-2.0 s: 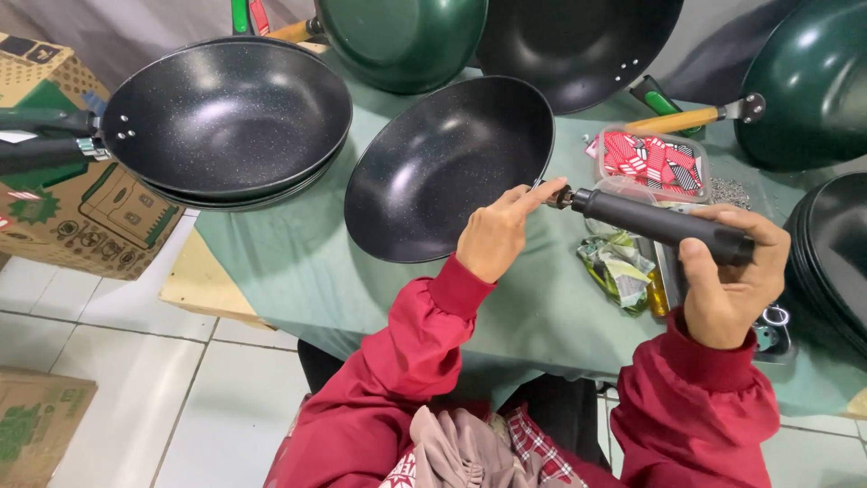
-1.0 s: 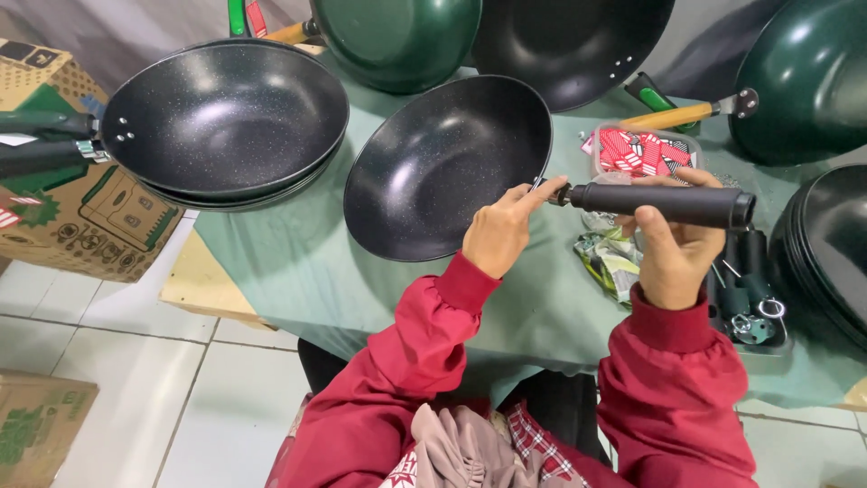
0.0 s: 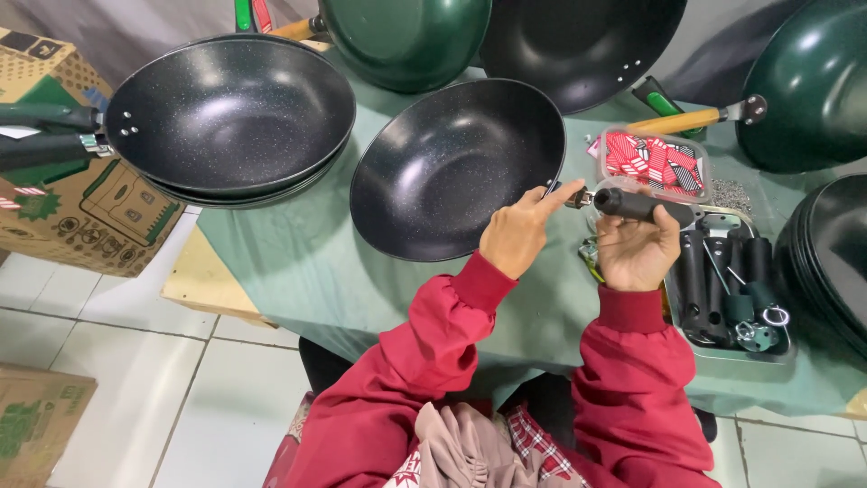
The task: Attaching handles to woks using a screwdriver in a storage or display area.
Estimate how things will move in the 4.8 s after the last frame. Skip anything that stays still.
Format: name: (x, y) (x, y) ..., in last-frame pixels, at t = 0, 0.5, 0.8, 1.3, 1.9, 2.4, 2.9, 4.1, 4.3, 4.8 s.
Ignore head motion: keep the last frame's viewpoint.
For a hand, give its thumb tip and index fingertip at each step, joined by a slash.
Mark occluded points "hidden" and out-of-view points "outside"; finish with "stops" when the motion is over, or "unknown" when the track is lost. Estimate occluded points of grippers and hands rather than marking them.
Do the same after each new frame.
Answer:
black handle grip: (645, 209) (658, 205) (671, 197) (673, 209) (644, 212) (644, 197) (650, 176) stops
left hand: (535, 208)/(579, 185) (535, 207)/(578, 186) (537, 209)/(580, 188) (520, 216)/(572, 181) (532, 210)/(575, 184) (532, 201)/(570, 164) (571, 187)/(603, 145) (572, 183)/(597, 150) (566, 184)/(595, 153) (563, 186)/(593, 156)
right hand: (659, 208)/(645, 185) (672, 197)/(657, 193) (678, 187)/(674, 187) (654, 217)/(671, 186) (605, 223)/(618, 195) (576, 198)/(582, 166) (582, 192)/(582, 192) (636, 212)/(631, 208) (698, 234)/(695, 230) (773, 293)/(763, 285)

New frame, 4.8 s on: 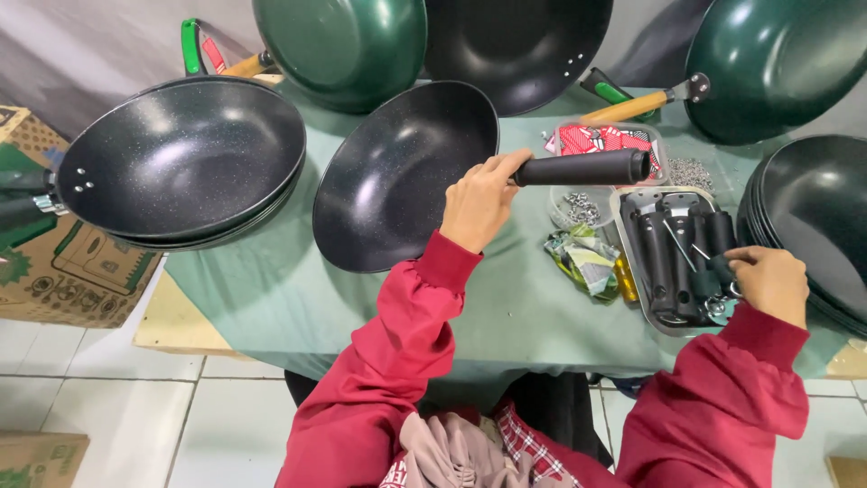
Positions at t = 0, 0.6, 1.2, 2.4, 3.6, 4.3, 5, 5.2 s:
black handle grip: (581, 168) (581, 176) (580, 180) (580, 188) (580, 189) (571, 190) (569, 222) (567, 232)
green end cap with eye bolt: (725, 267) (723, 272) (750, 286) (749, 221) (669, 200) (641, 202) (626, 234) (620, 246)
left hand: (505, 190)/(526, 157) (505, 195)/(527, 163) (503, 195)/(526, 167) (506, 200)/(528, 173) (509, 200)/(530, 174) (507, 201)/(526, 175) (512, 222)/(527, 205) (515, 239)/(526, 216)
right hand: (737, 266)/(727, 260) (719, 265)/(734, 269) (749, 294)/(767, 282) (775, 234)/(776, 189) (687, 197)/(737, 158) (654, 194)/(747, 138) (650, 227)/(644, 209) (640, 241)/(635, 223)

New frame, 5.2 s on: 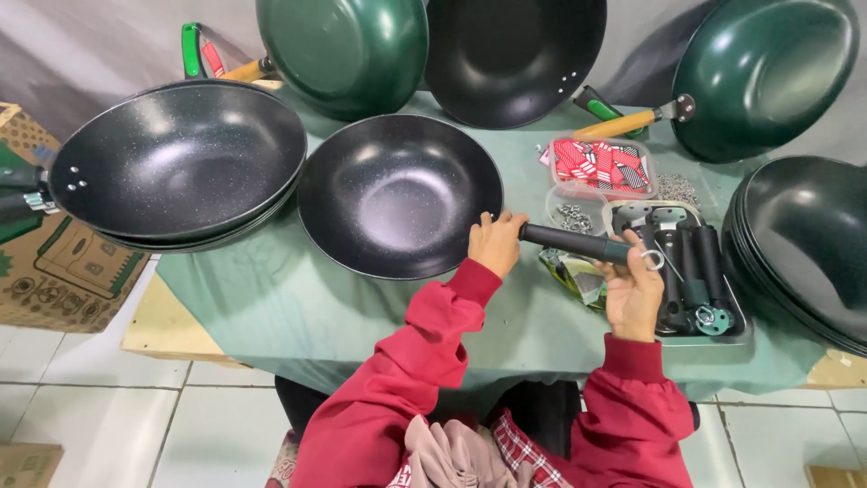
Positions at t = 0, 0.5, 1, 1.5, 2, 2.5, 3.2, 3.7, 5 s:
left hand: (512, 246)/(524, 224) (585, 280)/(577, 273) (602, 251)/(604, 253) (601, 251)/(601, 249) (601, 250)/(601, 249) (602, 248)/(603, 247) (601, 242)/(603, 241) (602, 238)/(606, 237) (607, 239)/(614, 241)
right hand: (635, 249)/(630, 232) (631, 257)/(632, 239) (626, 258)/(645, 243) (632, 275)/(646, 260) (644, 261)/(643, 253) (642, 254)/(643, 250) (641, 254)/(640, 244) (651, 240)/(651, 247) (654, 242)/(642, 264)

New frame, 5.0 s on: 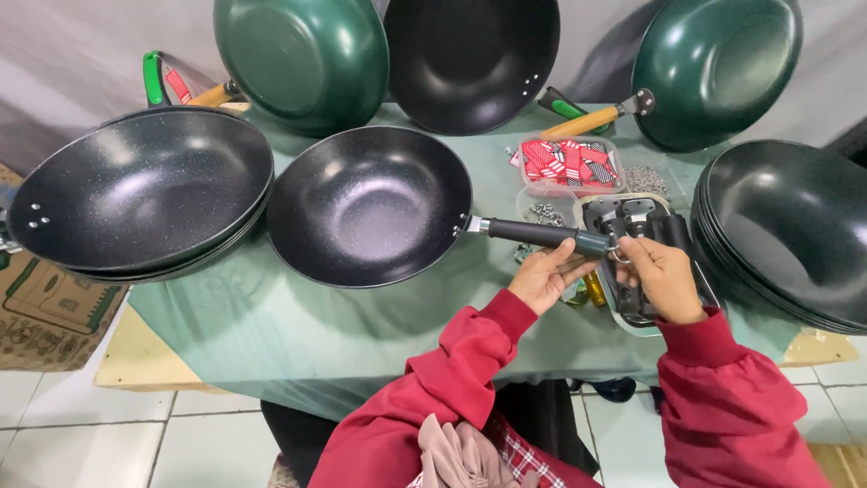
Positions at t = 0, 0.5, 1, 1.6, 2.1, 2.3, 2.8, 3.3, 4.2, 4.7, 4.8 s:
right hand: (622, 239)/(613, 261) (626, 239)/(615, 263) (619, 249)/(619, 240) (614, 249)/(608, 250) (609, 258)/(611, 247) (618, 247)/(620, 262) (612, 249)/(619, 250) (616, 269)/(621, 241) (623, 259)/(623, 232) (621, 237)/(631, 269) (619, 238)/(618, 264)

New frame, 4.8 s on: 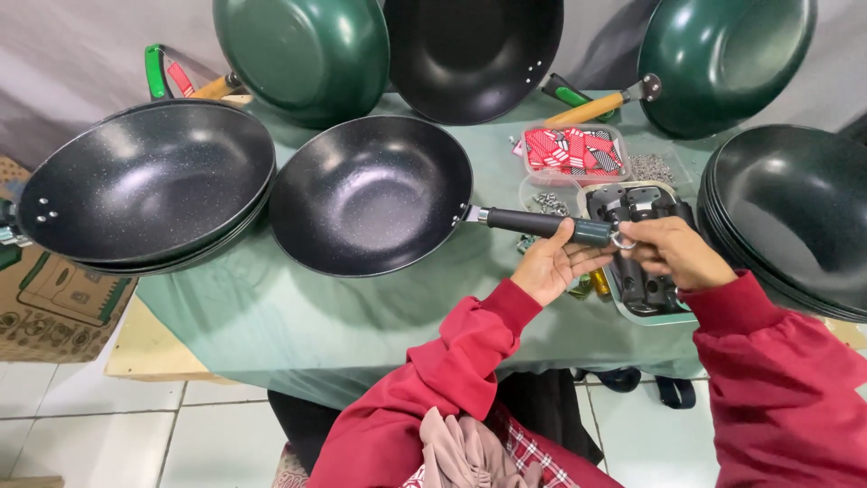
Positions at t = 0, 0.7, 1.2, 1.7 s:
right hand: (621, 226)/(620, 252) (622, 247)/(618, 235) (620, 226)/(625, 252) (609, 257)/(616, 230)

